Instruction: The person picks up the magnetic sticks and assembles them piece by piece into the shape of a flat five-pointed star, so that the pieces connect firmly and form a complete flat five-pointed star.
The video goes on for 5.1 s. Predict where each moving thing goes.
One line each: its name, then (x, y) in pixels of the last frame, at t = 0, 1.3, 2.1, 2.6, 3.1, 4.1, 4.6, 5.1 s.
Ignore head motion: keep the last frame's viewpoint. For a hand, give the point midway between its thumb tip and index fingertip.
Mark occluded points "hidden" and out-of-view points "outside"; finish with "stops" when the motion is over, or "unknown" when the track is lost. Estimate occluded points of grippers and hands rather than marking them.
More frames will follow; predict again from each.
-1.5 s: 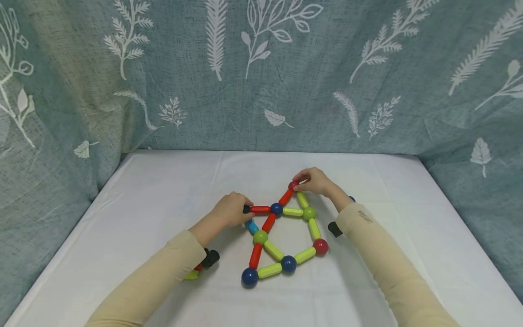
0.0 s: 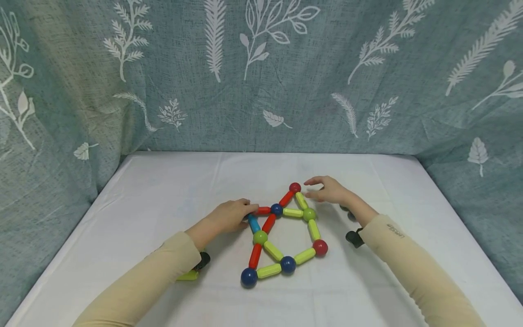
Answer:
lime green magnetic stick: hidden hidden (193, 248) (193, 248) (193, 248) (239, 187) (275, 184) (276, 189)
left hand: (243, 219) (238, 223) (245, 263) (240, 263) (188, 240) (226, 190) (261, 187) (261, 192)
right hand: (294, 189) (307, 232) (291, 199) (291, 199) (304, 221) (309, 259) stops

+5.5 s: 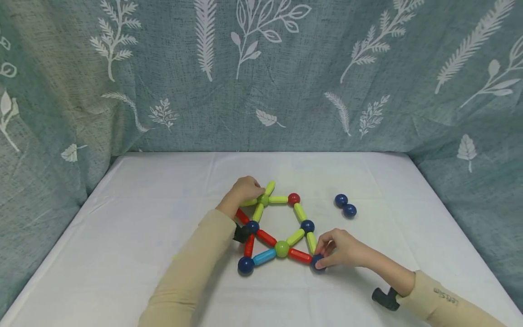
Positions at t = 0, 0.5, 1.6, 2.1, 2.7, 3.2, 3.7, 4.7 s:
lime green magnetic stick: (269, 189) (265, 189) (233, 213) stops
lime green magnetic stick: (184, 258) (184, 258) (184, 258) (188, 257) (186, 249) (227, 198) (241, 197) (241, 197)
left hand: (250, 191) (227, 207) (233, 255) (180, 252) (179, 246) (216, 196) (229, 194) (240, 253)
right hand: (305, 258) (308, 252) (306, 199) stops

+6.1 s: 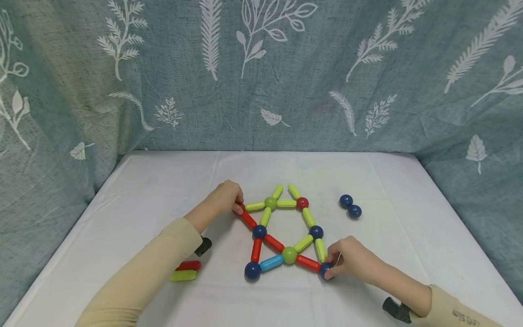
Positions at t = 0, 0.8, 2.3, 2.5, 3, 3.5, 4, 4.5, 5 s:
dark blue magnetic ball: (346, 201) (346, 201) (305, 179) (296, 178) (288, 180) stops
right hand: (313, 269) (333, 198) (294, 177) (285, 176) (277, 178) (275, 178) (276, 178) (290, 203) (309, 265)

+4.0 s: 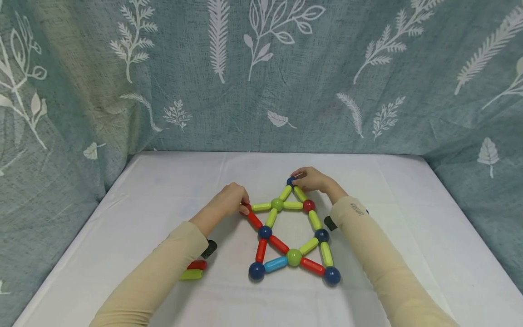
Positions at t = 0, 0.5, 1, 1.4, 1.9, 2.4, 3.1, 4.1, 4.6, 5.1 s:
lime green magnetic stick: (284, 193) (284, 193) (284, 193) (284, 193) (262, 198) (246, 220) stops
lime green magnetic stick: (300, 194) (300, 194) (300, 194) (300, 194) (276, 193) (254, 206) stops
red magnetic stick: (197, 265) (197, 265) (197, 265) (197, 265) (197, 265) (197, 265) (197, 265) (218, 230) (269, 186) (274, 191)
dark blue magnetic ball: (292, 182) (292, 182) (292, 182) (292, 182) (263, 185) (237, 208) stops
left hand: (240, 208) (240, 207) (240, 208) (240, 208) (229, 233) (240, 273) (200, 247) (209, 229) (255, 188) (263, 190)
right hand: (282, 179) (296, 204) (314, 268) (316, 269) (326, 242) (322, 209) stops

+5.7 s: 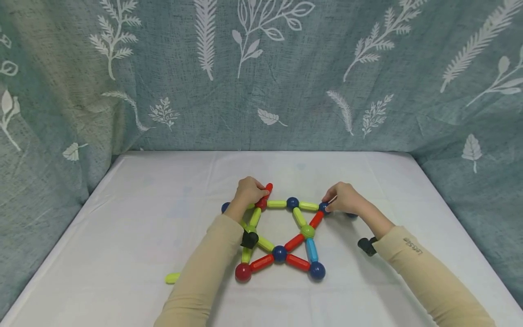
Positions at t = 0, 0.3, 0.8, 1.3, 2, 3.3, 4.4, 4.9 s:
lime green magnetic stick: (238, 221) (238, 221) (238, 221) (238, 221) (238, 221) (259, 263) stops
lime green magnetic stick: (245, 207) (245, 207) (245, 207) (245, 207) (245, 207) (244, 250) stops
red magnetic stick: (267, 191) (267, 192) (267, 192) (267, 192) (267, 192) (235, 221) stops
lime green magnetic stick: (173, 278) (173, 278) (173, 278) (173, 278) (173, 278) (173, 278) (183, 267) (226, 207)
dark blue magnetic ball: (226, 208) (227, 209) (228, 209) (229, 209) (228, 210) (239, 270) stops
left hand: (256, 191) (247, 193) (225, 206) (224, 206) (225, 207) (232, 271) (173, 268) (216, 208)
right hand: (313, 205) (313, 205) (313, 205) (312, 214) (303, 266) (310, 205) stops

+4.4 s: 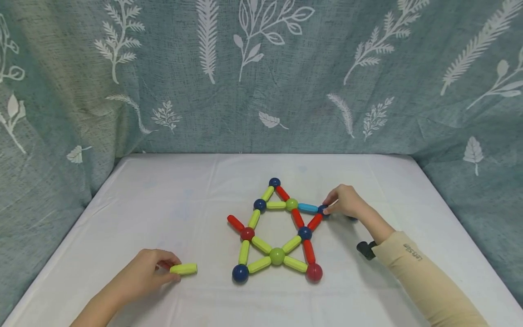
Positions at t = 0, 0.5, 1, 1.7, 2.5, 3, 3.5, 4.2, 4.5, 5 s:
magnetic stick-and-ball star frame: (276, 231) (276, 230) (276, 230) (276, 230) (276, 230) (272, 226) (280, 224) (284, 227) stops
lime green magnetic stick: (259, 265) (259, 265) (259, 265) (259, 265) (260, 265) (245, 251) (241, 222) (246, 218) stops
lime green magnetic stick: (244, 253) (244, 253) (244, 253) (244, 253) (245, 253) (237, 235) (244, 208) (252, 204) stops
red magnetic stick: (235, 223) (235, 223) (235, 223) (235, 223) (235, 224) (238, 209) (264, 190) (274, 190) stops
lime green magnetic stick: (184, 269) (228, 209) (242, 205) (243, 207) (244, 208) (250, 195) (282, 188) (291, 190) stops
dark blue magnetic ball: (240, 273) (240, 273) (240, 273) (240, 273) (240, 273) (227, 252) (230, 212) (237, 206) stops
left hand: (175, 270) (217, 210) (231, 204) (231, 204) (235, 274) (221, 254) (220, 211) (227, 205) stops
right hand: (312, 207) (312, 207) (312, 208) (312, 207) (310, 207) (312, 216) (311, 254) (317, 240) (332, 209) (337, 211)

